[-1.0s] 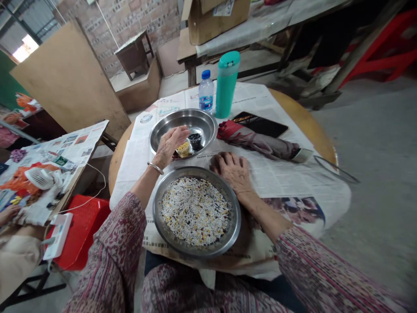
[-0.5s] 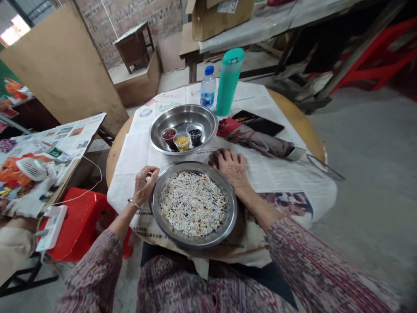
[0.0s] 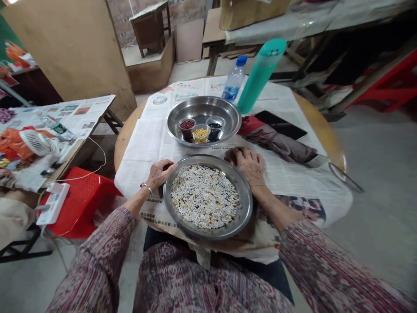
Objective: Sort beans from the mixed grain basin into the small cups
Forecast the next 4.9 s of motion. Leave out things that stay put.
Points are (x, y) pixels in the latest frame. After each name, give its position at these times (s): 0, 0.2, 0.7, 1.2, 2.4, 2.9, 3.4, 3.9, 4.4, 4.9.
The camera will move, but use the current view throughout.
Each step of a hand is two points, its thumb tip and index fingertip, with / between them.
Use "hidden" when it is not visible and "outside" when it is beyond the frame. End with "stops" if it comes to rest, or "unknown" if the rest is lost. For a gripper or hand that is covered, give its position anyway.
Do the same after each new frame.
left hand: (176, 164)/(175, 169) (171, 162)/(172, 169) (172, 166)/(175, 158) (173, 166)/(175, 165) stops
right hand: (231, 159)/(232, 151) (236, 159)/(234, 156) (199, 169)/(195, 169) (185, 176)/(184, 175) (210, 197)/(207, 197) (207, 208)/(201, 208) (180, 205)/(175, 199) (214, 184)/(210, 182) (194, 206)/(192, 206) (208, 188)/(204, 187)

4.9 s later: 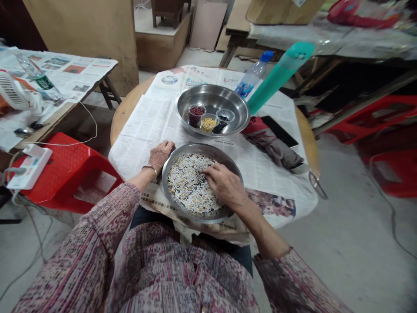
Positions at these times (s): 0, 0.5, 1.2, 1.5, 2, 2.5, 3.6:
right hand: (206, 175)/(201, 174) (186, 189)/(184, 186) (213, 179)/(205, 176) (210, 183)/(205, 183) (214, 190)/(210, 191) (206, 190)/(204, 192) (210, 191)/(204, 192)

